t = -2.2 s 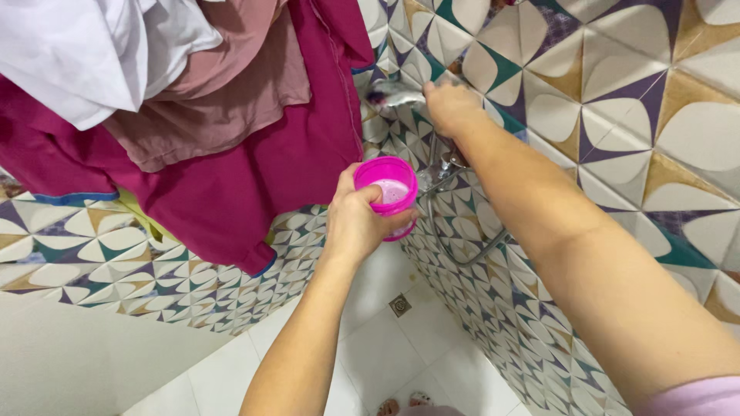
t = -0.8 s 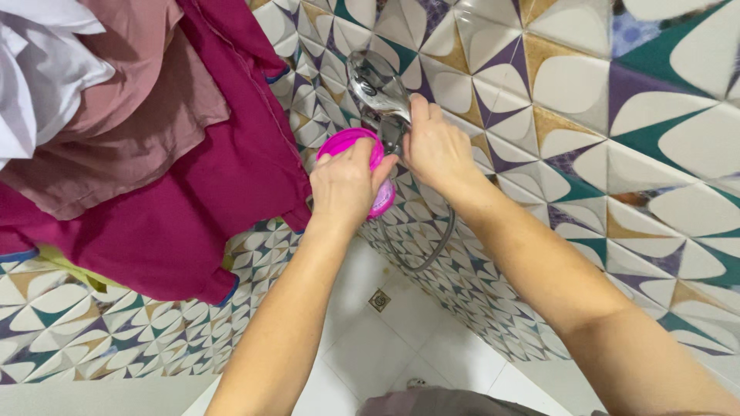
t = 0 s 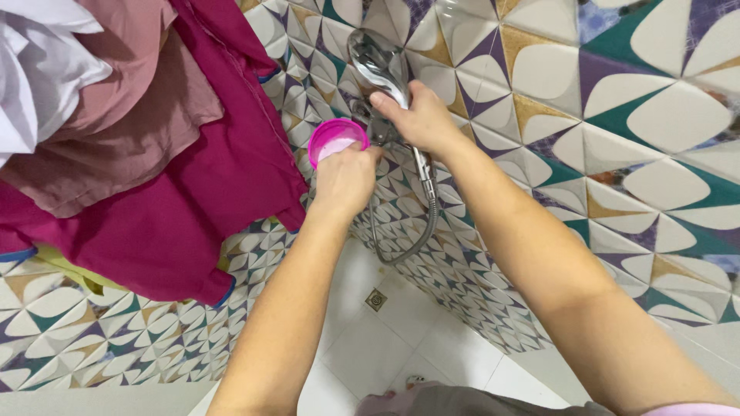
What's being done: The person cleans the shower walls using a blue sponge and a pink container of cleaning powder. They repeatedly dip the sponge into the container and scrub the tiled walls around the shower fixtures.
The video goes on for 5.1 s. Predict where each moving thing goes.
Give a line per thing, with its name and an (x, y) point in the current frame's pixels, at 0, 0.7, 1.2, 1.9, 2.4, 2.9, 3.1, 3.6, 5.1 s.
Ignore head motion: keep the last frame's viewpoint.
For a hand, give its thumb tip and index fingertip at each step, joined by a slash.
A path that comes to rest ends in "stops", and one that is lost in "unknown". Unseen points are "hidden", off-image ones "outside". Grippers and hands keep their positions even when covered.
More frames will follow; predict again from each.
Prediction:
pink plastic jar of cleaning powder: (339, 148) (321, 146) (318, 142) (316, 138) (318, 136) (313, 140) stops
chrome handheld shower head with hose: (380, 72) (366, 55) (367, 67) (364, 53) (365, 65) (362, 50) (356, 68) (358, 54) (350, 40)
blue sponge with green scouring side: hidden hidden (394, 92) (358, 42) (355, 53) (353, 63) (352, 66) (351, 72) hidden
left hand: (370, 163)/(379, 157) (384, 158)/(369, 152) (383, 151)/(355, 156) (376, 159)/(352, 156) (375, 158)/(349, 156) (371, 156)/(350, 156) (373, 160)/(346, 163) (365, 159)/(348, 155) (377, 160)/(353, 155)
right hand: (375, 101)/(405, 106) (342, 93)/(363, 92) (409, 63)/(416, 75) (368, 85)/(338, 61) (387, 33)/(386, 43) (356, 102)/(332, 71) (374, 45)/(366, 14) (354, 113)/(321, 89) (340, 98)/(364, 87)

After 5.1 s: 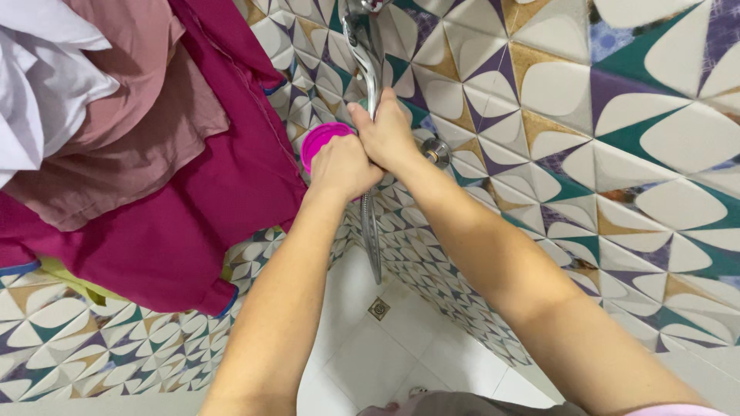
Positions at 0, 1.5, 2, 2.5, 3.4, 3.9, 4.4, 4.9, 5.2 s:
pink plastic jar of cleaning powder: (324, 146) (339, 153) (340, 148) (345, 142) (358, 136) (351, 150) (354, 152) (355, 148) (351, 146)
chrome handheld shower head with hose: (364, 49) (355, 96) (375, 91) (373, 92) (357, 88) stops
blue sponge with green scouring side: hidden hidden hidden (420, 89) (402, 105) (343, 123) (353, 94) (387, 111) (390, 122)
left hand: (387, 165)/(364, 160) (369, 123)/(380, 89) (378, 125)/(351, 77) (382, 135)/(362, 110) (382, 141)/(367, 119) (375, 155)/(349, 147) (372, 157)/(350, 148) (374, 156)/(353, 145) (372, 155)/(353, 139)
right hand: (352, 105)/(375, 94) (404, 154)/(397, 103) (415, 142)/(429, 106) (409, 113)/(407, 87) (418, 112)/(412, 99) (359, 127)/(340, 117) (360, 92)/(357, 75) (401, 122)/(391, 107) (402, 127)/(392, 119)

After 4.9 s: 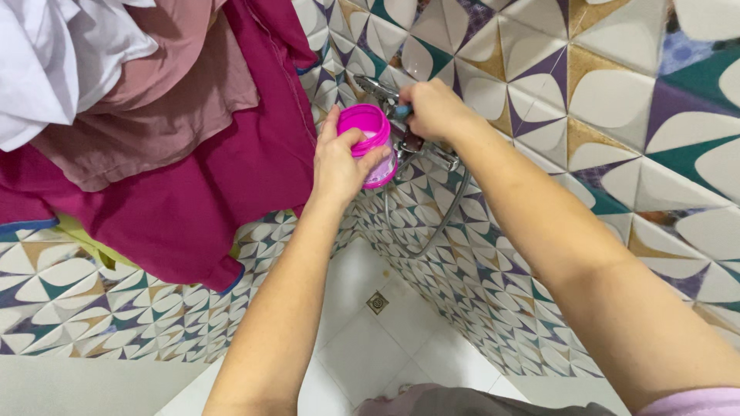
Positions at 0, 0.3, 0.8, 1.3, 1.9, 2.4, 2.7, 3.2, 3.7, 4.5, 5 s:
pink plastic jar of cleaning powder: (368, 144) (364, 142) (369, 147) (366, 153) (351, 160) (359, 161) (367, 157) (410, 167) (467, 145) (471, 104) (468, 104)
blue sponge with green scouring side: (401, 111) (404, 121) (379, 107) (349, 105) (351, 128) (353, 120) (360, 112) (356, 94) (390, 101) (402, 116) (406, 118)
left hand: (386, 154)/(365, 142) (384, 153)/(367, 136) (384, 136)/(347, 94) (349, 119)/(336, 117) (332, 136)/(330, 122) (340, 128)/(348, 113) (352, 101)/(355, 96) (345, 94)/(352, 93) (382, 110)/(383, 100) (399, 126)/(402, 116) (399, 137)/(407, 114)
right hand: (414, 122)/(405, 107) (416, 128)/(406, 119) (388, 105)/(369, 102) (380, 158)/(369, 124) (364, 171)/(360, 140) (361, 172)/(368, 141) (367, 164)/(380, 138) (416, 176)/(429, 155) (469, 152)/(489, 137) (462, 116)/(493, 101) (455, 116)/(486, 102)

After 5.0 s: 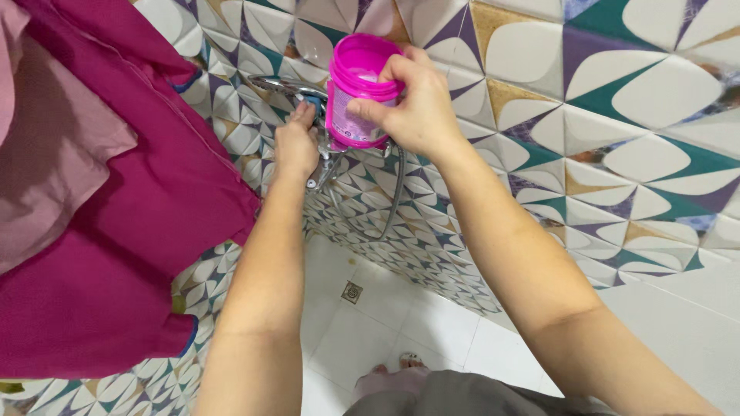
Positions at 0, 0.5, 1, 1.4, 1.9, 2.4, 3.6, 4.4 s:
pink plastic jar of cleaning powder: (363, 92) (365, 91) (365, 90) (371, 86) (374, 80) stops
blue sponge with green scouring side: (313, 106) (319, 128) (325, 150) (326, 154) hidden hidden (319, 165) (332, 144)
left hand: (312, 130)/(313, 102) (317, 147)/(326, 133) (313, 158)/(322, 145) (314, 176)/(329, 155) (325, 162)/(337, 144) (315, 131)/(310, 115) (311, 169)/(320, 152) (320, 164)/(331, 145)
right hand: (352, 109)/(382, 85) (354, 105)/(383, 84) (355, 107)/(380, 83) (361, 99)/(388, 79) (363, 91)/(391, 71) (360, 89)/(389, 69) (360, 86)/(387, 65) (359, 89)/(385, 63)

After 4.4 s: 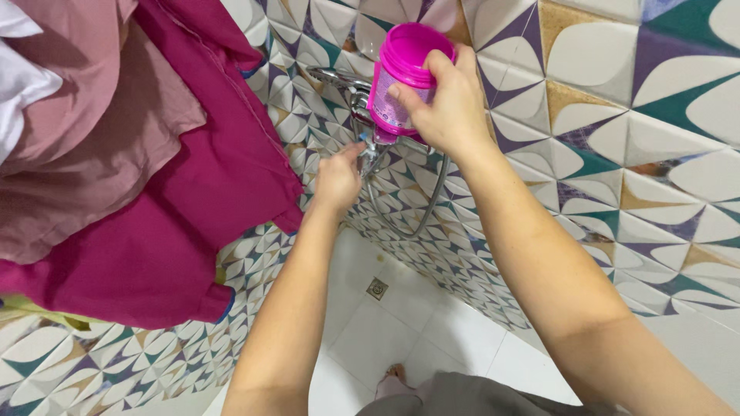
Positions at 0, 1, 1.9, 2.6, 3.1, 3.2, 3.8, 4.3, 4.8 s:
pink plastic jar of cleaning powder: (408, 81) (419, 88) (420, 88) (414, 84) (409, 85) (409, 85) (412, 92) (432, 137) (415, 194)
blue sponge with green scouring side: (363, 143) (361, 162) (366, 151) (336, 170) (356, 149) (357, 148) (364, 142) hidden hidden
left hand: (350, 162)/(363, 145) (361, 185)/(362, 166) (386, 177)/(392, 161) (330, 183)/(327, 166) (379, 163)/(383, 154) (365, 156)/(367, 147) (378, 164)/(382, 155) (384, 186)/(372, 155) (403, 222)/(400, 192)
right hand: (394, 91)/(420, 69) (406, 99)/(432, 72) (405, 101)/(431, 72) (400, 99)/(425, 69) (396, 101)/(421, 72) (397, 102)/(420, 72) (400, 113)/(423, 83) (426, 167)/(443, 132) (427, 224)/(429, 191)

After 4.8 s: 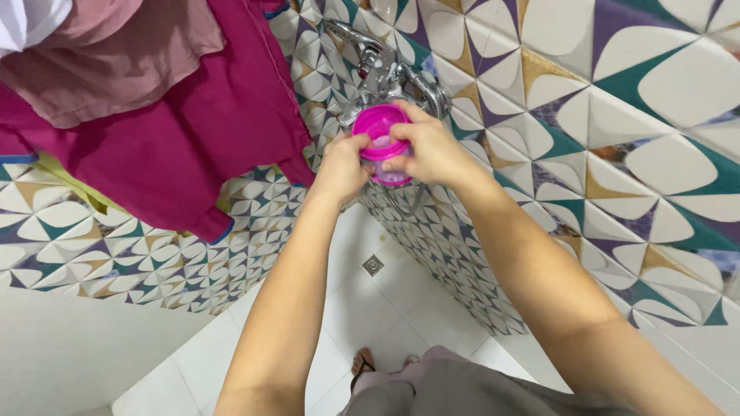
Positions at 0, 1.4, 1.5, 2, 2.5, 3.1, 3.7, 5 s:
pink plastic jar of cleaning powder: (383, 144) (377, 215) (373, 213) (355, 215) (347, 220) (344, 200) (342, 198) (348, 194)
blue sponge with green scouring side: hidden (373, 169) (372, 164) (357, 134) (358, 136) (358, 137) (357, 144) (381, 134)
left hand: (371, 169)/(372, 142) (347, 220)/(360, 211) (341, 222)/(352, 209) (338, 229)/(337, 213) (353, 239)/(339, 217) (356, 221)/(335, 200) (355, 219)/(333, 202) (361, 213)/(334, 200)
right hand: (387, 171)/(394, 143) (377, 167)/(370, 156) (381, 157)/(377, 145) (366, 119)/(370, 111) (352, 123)/(363, 113) (348, 147)/(361, 130) (353, 146)/(365, 138) (385, 128)/(392, 126)

